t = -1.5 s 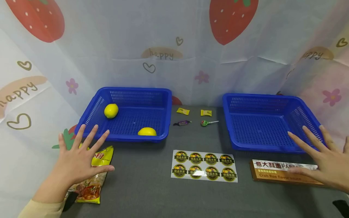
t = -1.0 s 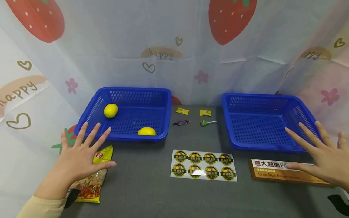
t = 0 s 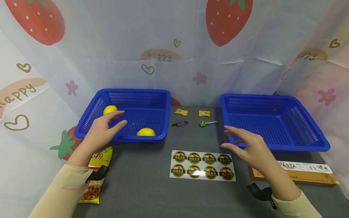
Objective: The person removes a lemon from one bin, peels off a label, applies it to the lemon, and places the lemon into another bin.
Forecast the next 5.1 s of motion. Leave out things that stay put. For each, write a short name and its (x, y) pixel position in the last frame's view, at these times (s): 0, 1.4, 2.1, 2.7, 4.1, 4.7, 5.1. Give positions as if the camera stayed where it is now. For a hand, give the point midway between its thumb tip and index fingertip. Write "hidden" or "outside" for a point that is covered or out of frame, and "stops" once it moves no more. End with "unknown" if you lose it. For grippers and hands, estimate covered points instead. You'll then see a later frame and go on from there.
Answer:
yellow lemon: (146, 133) (146, 133) (146, 133) (147, 131) (163, 125) (188, 130) (195, 132)
left hand: (128, 116) (149, 118) (150, 127) (150, 128) (163, 121) (183, 127) (188, 129)
right hand: (219, 136) (162, 127) (162, 127) (163, 127) (170, 125) (191, 129) (197, 130)

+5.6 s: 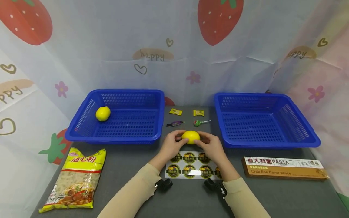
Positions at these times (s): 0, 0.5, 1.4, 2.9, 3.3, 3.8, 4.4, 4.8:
left hand: (184, 132) (184, 134) (184, 133) (174, 154) stops
right hand: (192, 133) (191, 134) (190, 132) (195, 146) (188, 150) (187, 154) stops

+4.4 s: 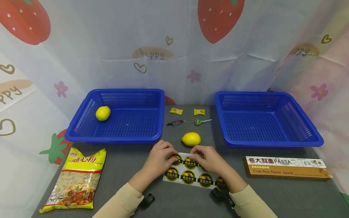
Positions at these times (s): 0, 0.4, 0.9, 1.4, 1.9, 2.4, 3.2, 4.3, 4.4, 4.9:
yellow lemon: (191, 139) (191, 139) (191, 139) (191, 139) (191, 139) (191, 139) (193, 142) (190, 146) stops
round black and gold sticker: (176, 160) (176, 161) (177, 158) (176, 157) (176, 158) (176, 154) (177, 153) (180, 148) stops
left hand: (176, 154) (175, 154) (175, 152) (174, 152) (174, 153) (175, 151) (177, 149) (180, 143) stops
right hand: (186, 154) (186, 154) (185, 154) (189, 154) (187, 153) (191, 145) (188, 136) stops

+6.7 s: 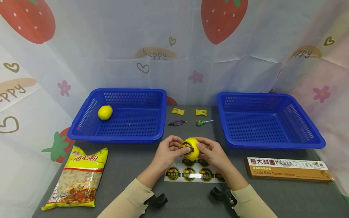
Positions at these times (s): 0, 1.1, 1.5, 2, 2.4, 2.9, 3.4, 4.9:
round black and gold sticker: (187, 148) (189, 147) (189, 147) (190, 148) (192, 148) (189, 146) (186, 147) (193, 144)
right hand: (191, 138) (186, 143) (187, 142) (190, 141) (192, 139) (190, 139) (186, 144) (192, 143)

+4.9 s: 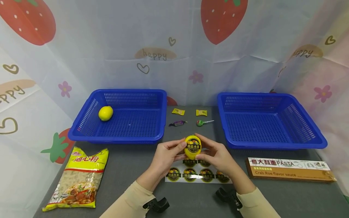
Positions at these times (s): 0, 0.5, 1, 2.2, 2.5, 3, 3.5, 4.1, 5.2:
yellow lemon: (193, 147) (194, 149) (196, 150) (219, 143) (233, 134) (243, 129) (242, 128) (263, 137) (263, 137)
round black and gold sticker: (193, 145) (195, 146) (197, 147) (221, 138) (234, 129) (244, 125) (242, 119) (266, 133) (266, 133)
left hand: (184, 139) (190, 140) (193, 141) (216, 133) (227, 127) (236, 123) (231, 119) (232, 121) (214, 126)
right hand: (192, 143) (202, 146) (263, 134) (308, 133) (310, 133) (311, 133) (309, 133) (310, 133) (299, 123)

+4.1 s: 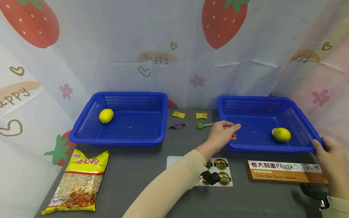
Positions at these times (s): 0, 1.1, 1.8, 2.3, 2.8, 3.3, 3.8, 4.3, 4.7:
left hand: (232, 124) (215, 128) (177, 121) (150, 107) (119, 100) (111, 103) (114, 101) (114, 108) (115, 114)
right hand: (309, 136) (298, 126) (250, 127) (213, 128) (179, 129) (162, 127) stops

